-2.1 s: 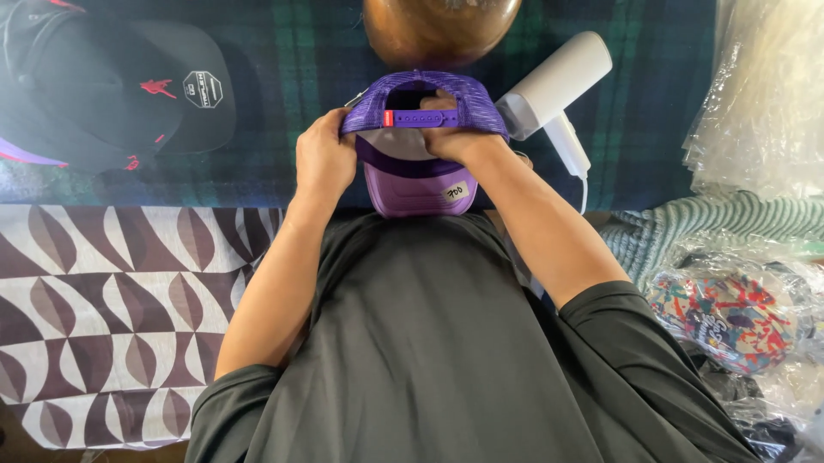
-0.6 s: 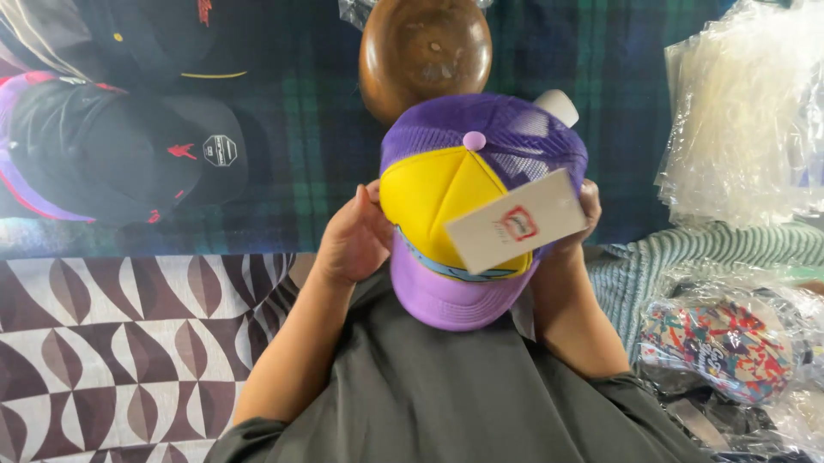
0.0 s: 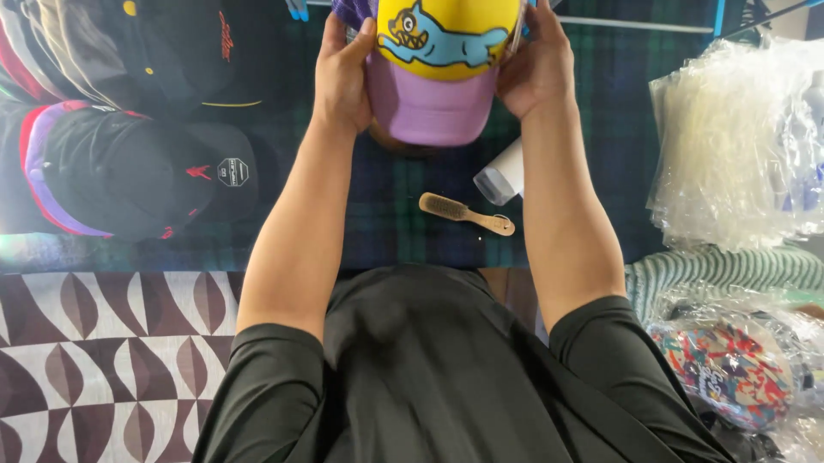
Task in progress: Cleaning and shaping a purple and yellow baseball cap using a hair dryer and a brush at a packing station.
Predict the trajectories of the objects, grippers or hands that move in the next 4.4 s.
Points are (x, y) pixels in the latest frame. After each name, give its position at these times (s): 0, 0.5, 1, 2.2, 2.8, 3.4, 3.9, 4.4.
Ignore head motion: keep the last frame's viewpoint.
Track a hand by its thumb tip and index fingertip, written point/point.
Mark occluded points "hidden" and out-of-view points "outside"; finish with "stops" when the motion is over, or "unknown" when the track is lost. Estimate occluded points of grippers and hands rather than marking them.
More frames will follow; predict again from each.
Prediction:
purple and yellow baseball cap: (435, 54) (433, 75) (429, 108) (426, 118) (412, 138) stops
left hand: (369, 28)/(369, 8) (368, 76)/(356, 68) (365, 118)/(362, 109) (359, 75)/(377, 66) (341, 116)/(351, 110) (356, 166)/(358, 161) (364, 79)/(381, 77) (332, 129)/(334, 123)
right hand: (537, 11)/(508, 9) (486, 82)/(509, 52) (479, 126)/(495, 98) (453, 137)/(486, 100) (480, 138)/(463, 127) (455, 190)/(455, 171) (459, 72)/(441, 73) (512, 139)/(501, 131)

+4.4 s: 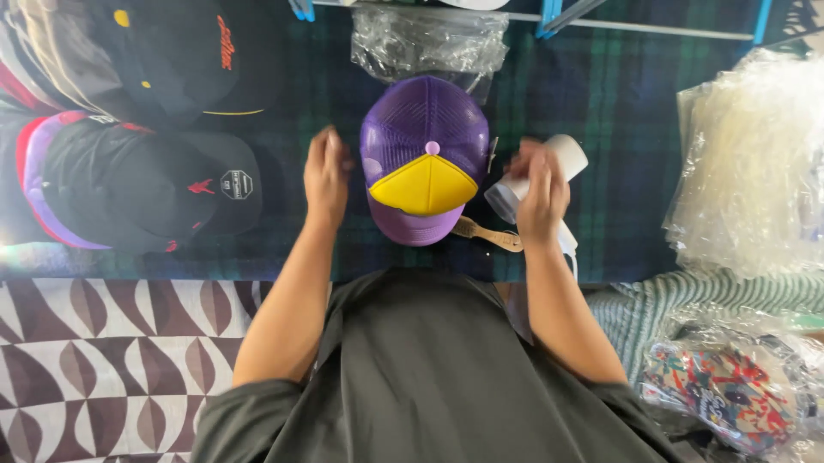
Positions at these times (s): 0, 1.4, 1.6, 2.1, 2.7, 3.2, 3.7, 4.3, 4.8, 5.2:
wooden brush: (478, 231) (494, 85) (540, 89) (416, 159) (354, 181) (389, 154) (333, 164) (412, 153) (455, 86) (482, 83)
left hand: (334, 137)/(336, 127) (391, 197)/(370, 165) (396, 206)/(374, 175) (408, 183)/(396, 138) (337, 181)/(338, 158) (370, 170)/(354, 133) (329, 144)/(329, 142) (418, 165)/(401, 153) (408, 192)/(382, 151) (407, 191)/(381, 152)
right hand: (525, 157)/(515, 146) (504, 131)/(502, 105) (530, 129)/(542, 101) (429, 247)/(436, 220) (472, 208)/(479, 190) (468, 211)/(476, 198) (484, 204)/(487, 195) (411, 205)/(423, 160) (468, 113)/(474, 97) (491, 90)/(483, 85)

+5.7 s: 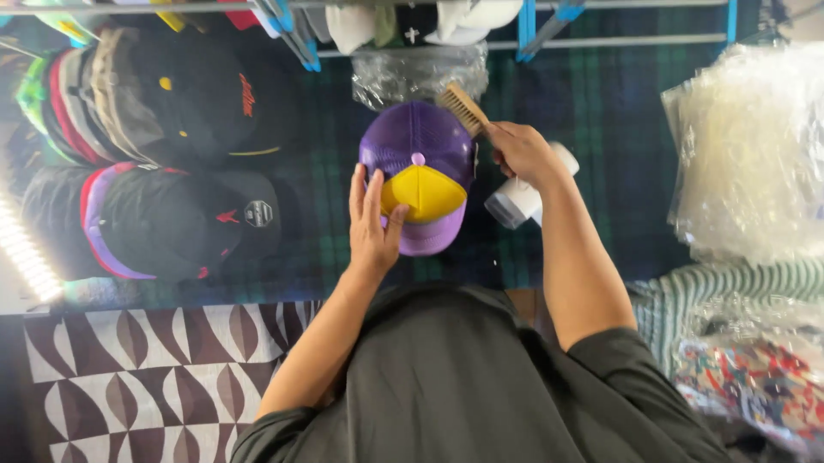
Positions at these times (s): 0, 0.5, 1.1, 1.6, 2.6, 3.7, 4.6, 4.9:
wooden brush: (479, 122) (498, 155) (465, 234) (515, 207) (541, 145) (400, 236) (496, 170) (515, 269)
left hand: (406, 208)/(380, 174) (401, 211)/(376, 177) (395, 210)/(375, 177) (390, 210)/(376, 178) (369, 201)/(361, 183) (362, 221)/(379, 222) (383, 220)/(384, 214) (369, 250)/(370, 244)
right hand: (494, 128)/(489, 125) (506, 169)/(511, 145) (473, 247)/(479, 231) (516, 220)/(502, 224) (535, 173)/(531, 167) (411, 248)/(408, 229) (495, 205)/(504, 195) (515, 280)/(526, 277)

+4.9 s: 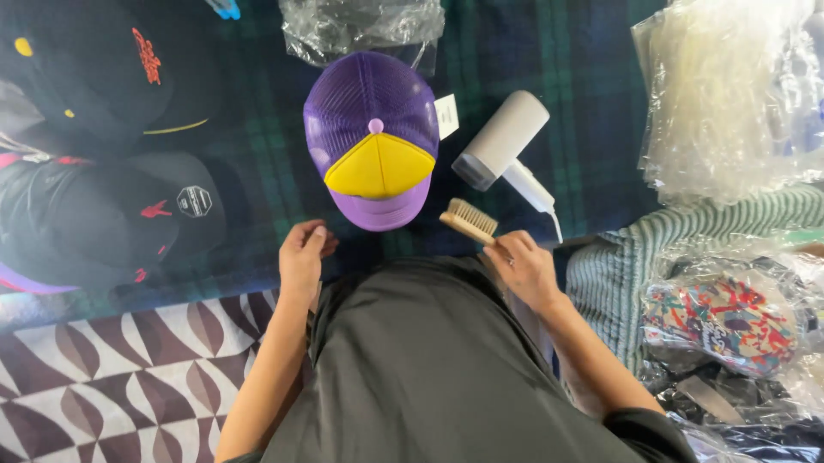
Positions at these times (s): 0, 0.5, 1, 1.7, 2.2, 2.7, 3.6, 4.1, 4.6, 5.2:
wooden brush: (484, 233) (281, 232) (297, 202) (290, 206) (282, 211) stops
white hair dryer: (503, 144) (503, 144) (500, 144) (313, 184) (295, 63) (361, 40) (230, 137) (288, 62) (240, 118) (235, 168)
left hand: (325, 229)/(325, 222) (294, 225)/(262, 205) (278, 195)/(271, 187) (366, 218)/(362, 205) (293, 127)/(261, 100) (341, 104)/(298, 74) (244, 168)/(240, 178) (305, 126)/(255, 115) (273, 165)/(245, 173) (266, 195)/(258, 206)
right hand: (485, 246)/(496, 241) (465, 194)/(479, 172) (497, 186)/(514, 158) (370, 268)/(368, 212) (383, 160)/(387, 132) stops

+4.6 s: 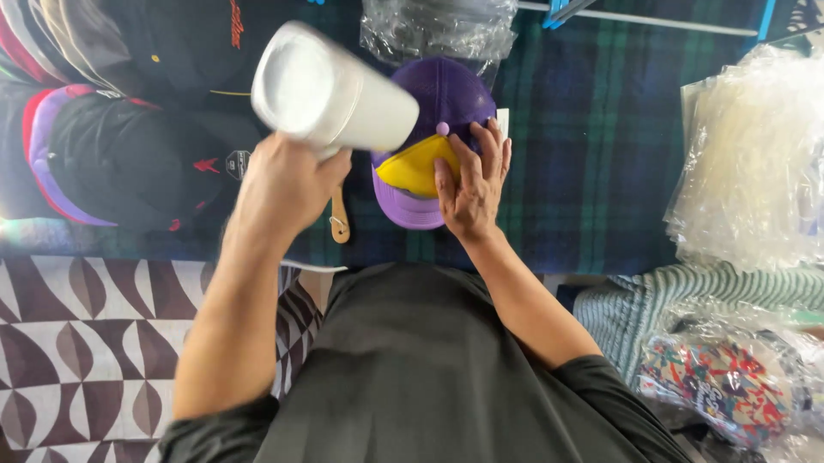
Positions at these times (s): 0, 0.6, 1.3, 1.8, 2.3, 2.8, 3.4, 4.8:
white hair dryer: (332, 95) (313, 140) (314, 72) (343, 90) (431, 14) (425, 95) (523, 92) (537, 105)
left hand: (352, 144)/(322, 146) (335, 171)/(324, 179) (313, 105)/(305, 112) (343, 145)/(327, 134) (410, 3)/(373, 8) (455, 161)/(447, 119) (409, 167)/(380, 129) (396, 171)/(366, 127)
right hand: (437, 162)/(453, 138) (440, 164)/(454, 140) (447, 163)/(454, 142) (445, 165)/(452, 139) (445, 168)/(451, 140) (438, 217)/(454, 151) (526, 164)/(548, 131) (548, 136)/(539, 136)

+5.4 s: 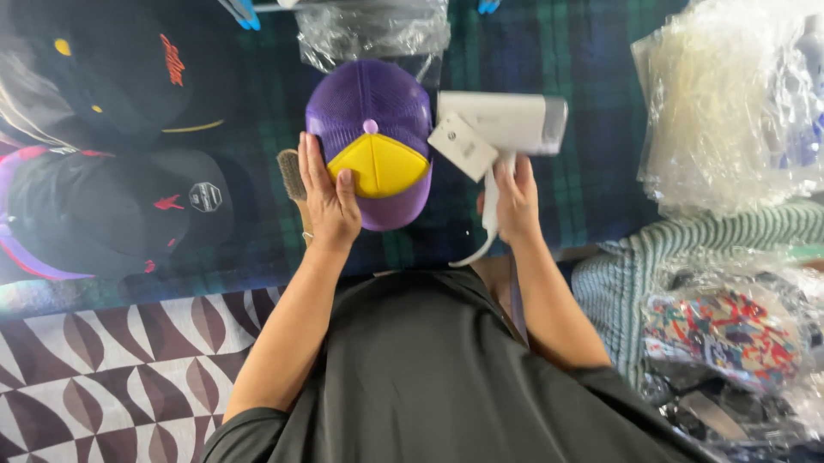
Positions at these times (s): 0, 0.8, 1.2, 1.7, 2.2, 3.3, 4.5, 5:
white hair dryer: (502, 126) (520, 161) (491, 52) (430, 196) (394, 199) (439, 256) (533, 173) (522, 166)
left hand: (348, 178)/(313, 141) (358, 179)/(321, 144) (350, 180)/(319, 144) (341, 190)/(346, 180) (346, 188)/(352, 185) (339, 191)/(345, 187) stops
right hand: (502, 166)/(499, 158) (523, 213)/(541, 203) (505, 99)/(516, 75) (456, 236)/(469, 214) (419, 239)/(432, 224) (463, 275)/(463, 246) (532, 209)/(557, 197) (527, 212)/(542, 181)

